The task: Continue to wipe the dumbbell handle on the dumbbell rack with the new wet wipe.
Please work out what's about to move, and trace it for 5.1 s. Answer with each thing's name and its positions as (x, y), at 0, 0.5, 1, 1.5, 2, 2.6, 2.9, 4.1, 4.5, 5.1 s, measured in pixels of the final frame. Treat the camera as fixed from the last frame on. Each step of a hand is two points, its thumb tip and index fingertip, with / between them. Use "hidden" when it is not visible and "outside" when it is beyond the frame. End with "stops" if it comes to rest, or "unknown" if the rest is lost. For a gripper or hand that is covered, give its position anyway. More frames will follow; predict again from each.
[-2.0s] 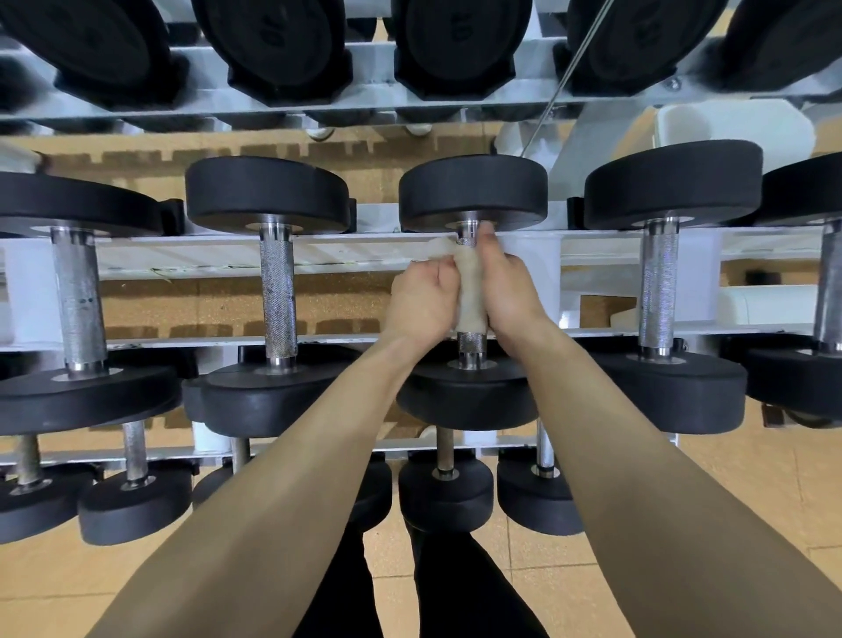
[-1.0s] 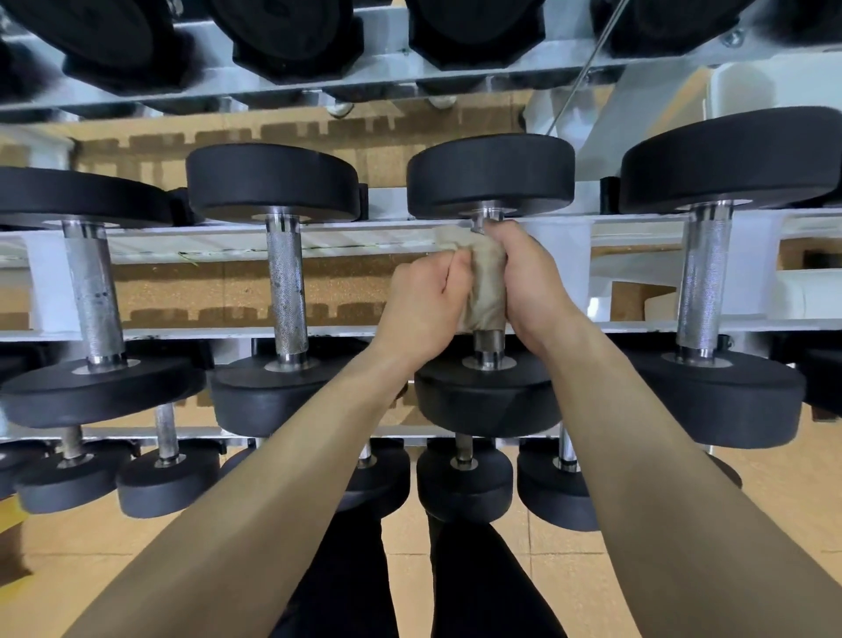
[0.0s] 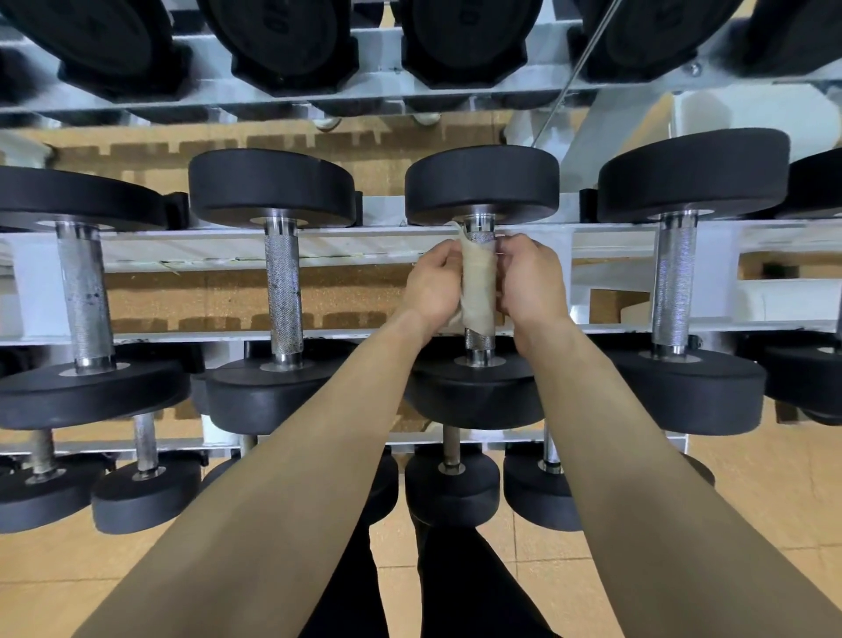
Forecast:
stained white wet wipe: (478, 283) (484, 271) (476, 294) (478, 294) (484, 310) (680, 455) (779, 401) (691, 287) (700, 263) (673, 267)
left hand: (459, 252)/(482, 260) (472, 251)/(470, 284) (470, 306)/(446, 319) (441, 254)/(446, 265) (477, 335)/(446, 369) (582, 386)/(583, 388) (672, 314)/(676, 311) (673, 253)/(644, 276) (634, 239)/(639, 252) (630, 263)/(599, 252)
right hand: (499, 246)/(488, 264) (494, 259)/(480, 276) (489, 280)/(478, 301) (511, 296)/(498, 292) (514, 309)/(502, 276) (675, 449)/(720, 458) (798, 399)/outside (728, 287)/(708, 291) (751, 255)/(730, 237) (756, 242)/(744, 236)

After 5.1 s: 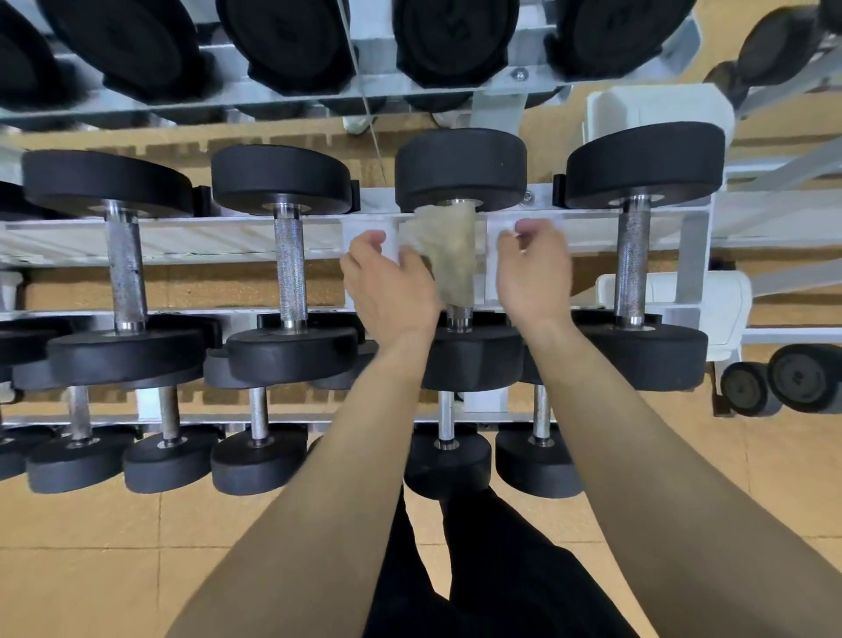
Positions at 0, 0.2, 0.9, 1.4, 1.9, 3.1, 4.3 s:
stained white wet wipe: (445, 250) (445, 254) (455, 249) (458, 268) (459, 275) hidden (442, 266)
left hand: (401, 246)/(383, 237) (415, 287)/(410, 276) (415, 273)/(415, 277) (417, 269)/(417, 277) (416, 271)/(418, 278) (416, 266)/(418, 276) (426, 222)/(433, 196)
right hand: (511, 228)/(520, 224) (433, 222)/(446, 232) (435, 274)/(442, 277) (426, 250)/(430, 264) (428, 291)/(448, 307) (424, 295)/(449, 299) (442, 278)/(416, 256)

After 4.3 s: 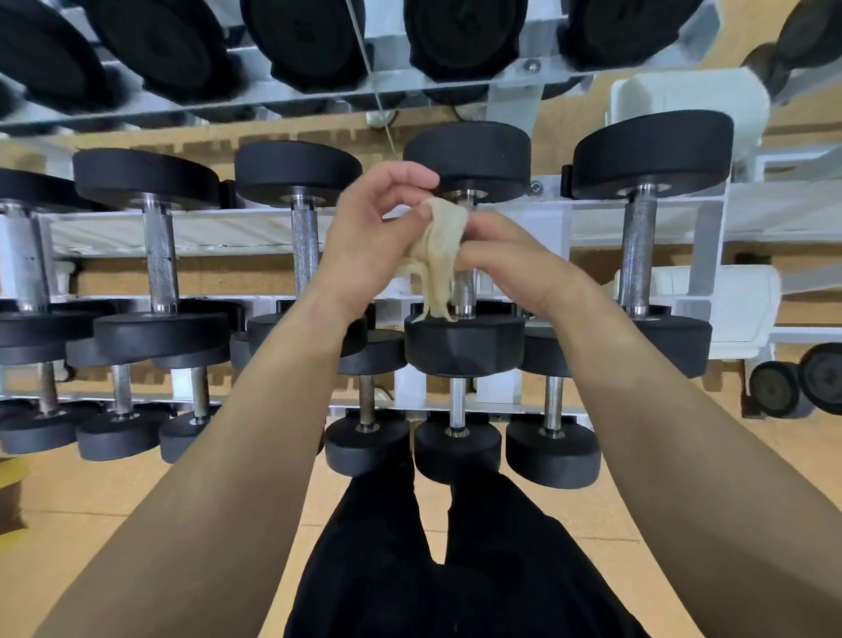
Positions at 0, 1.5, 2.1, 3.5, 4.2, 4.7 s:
stained white wet wipe: (439, 254) (458, 273) (452, 269) (460, 288) (459, 285) (451, 249)
left hand: (424, 212)/(430, 187) (414, 251)/(392, 237) (408, 262)/(411, 264) (410, 262)/(418, 266) stops
right hand: (439, 265)/(418, 244) (515, 251)/(526, 242) (423, 235)/(429, 245) (420, 287)/(435, 290) (424, 265)/(438, 266) (425, 207)/(438, 205)

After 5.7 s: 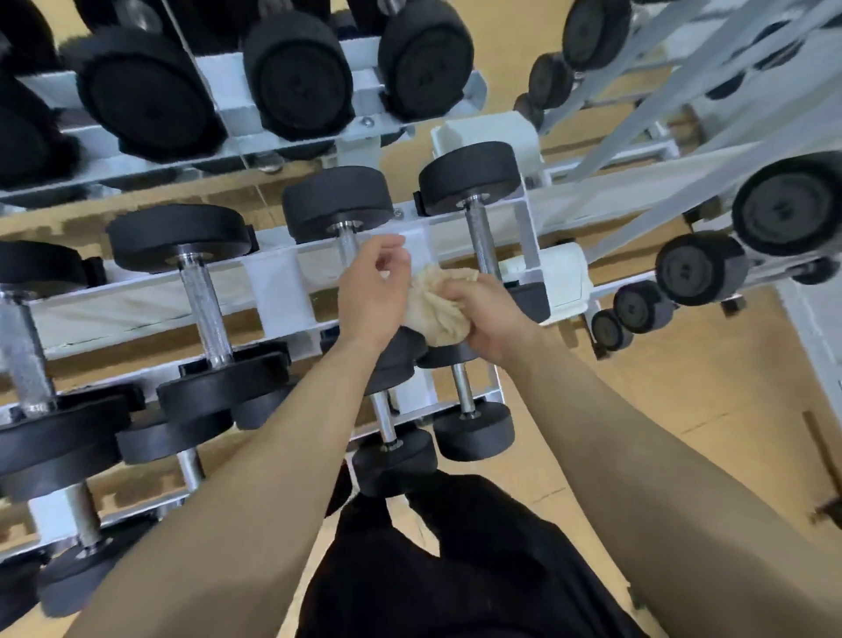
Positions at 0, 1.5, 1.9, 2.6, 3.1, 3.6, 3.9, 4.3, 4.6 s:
stained white wet wipe: (437, 305) (493, 234) (474, 238) (491, 235) (482, 254) (486, 233) (492, 264) (488, 232) (490, 263)
left hand: (400, 253)/(404, 246) (455, 219)/(451, 210) (435, 215)/(418, 219) (508, 198)/(486, 213) (500, 248)/(478, 257) (500, 203)/(494, 216) (514, 249)/(498, 257) (496, 207)/(490, 213) (501, 244)/(506, 249)
right hand: (433, 296)/(424, 291) (518, 199)/(507, 207) (502, 199)/(494, 210) (521, 252)/(516, 250) (530, 251)/(522, 248) stops

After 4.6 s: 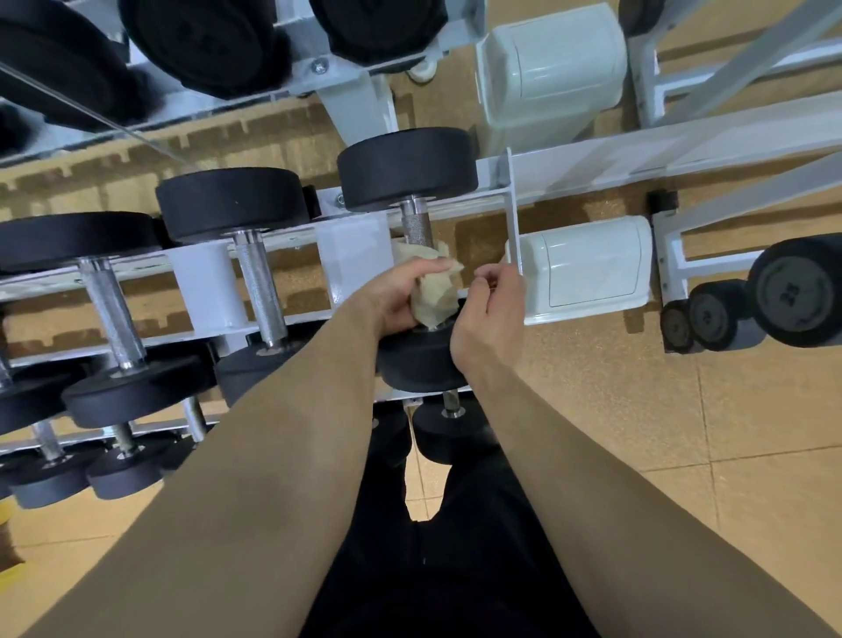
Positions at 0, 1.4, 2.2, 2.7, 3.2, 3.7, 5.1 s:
stained white wet wipe: (433, 287) (444, 247) (428, 270) (434, 243) (431, 284) (440, 267) outside
left hand: (453, 261)/(458, 269) (448, 205)/(437, 209) (458, 288)/(441, 296) (458, 194)/(433, 204) (465, 279)/(450, 290) (458, 232)/(447, 248) outside
right hand: (482, 279)/(474, 276) (481, 283)/(471, 280) (481, 281)/(470, 282) (480, 282)/(469, 281) (484, 279)/(472, 283) (483, 280)/(471, 281) outside

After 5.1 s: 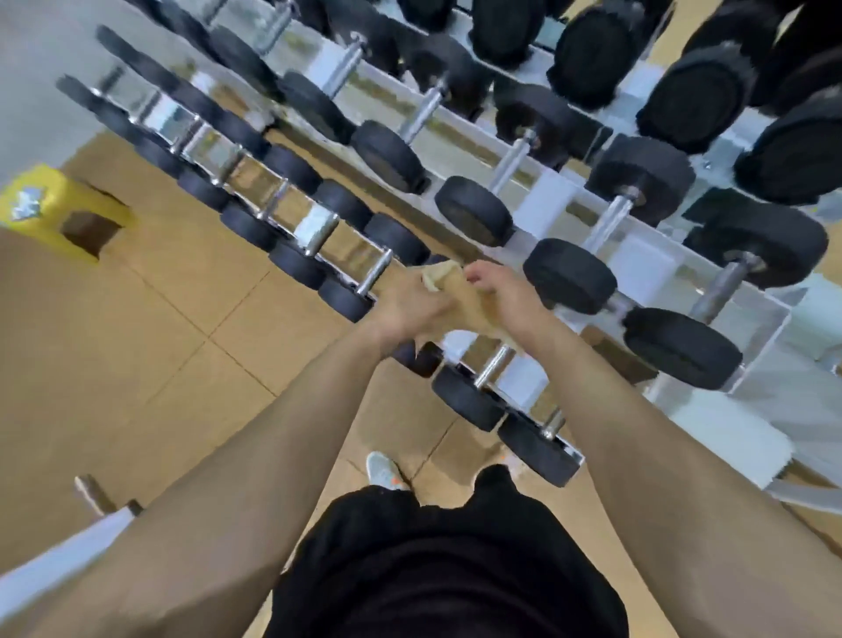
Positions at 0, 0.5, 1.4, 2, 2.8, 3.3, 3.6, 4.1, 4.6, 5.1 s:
stained white wet wipe: (457, 295) (151, 327) outside outside outside (74, 62) (106, 64) (124, 76) stops
left hand: (462, 294)/(458, 297) (117, 323)/(130, 321) outside outside outside (52, 34)/(56, 39) (87, 44)/(91, 48) (113, 59)/(117, 61) (122, 66)/(121, 70) (130, 79)/(134, 77)
right hand: (471, 286)/(454, 289) (162, 330)/(166, 327) outside outside (33, 45)/(40, 53) (103, 66)/(106, 67) (125, 66)/(127, 66) (135, 87)/(132, 85) (140, 94)/(136, 92) (141, 90)/(138, 94)

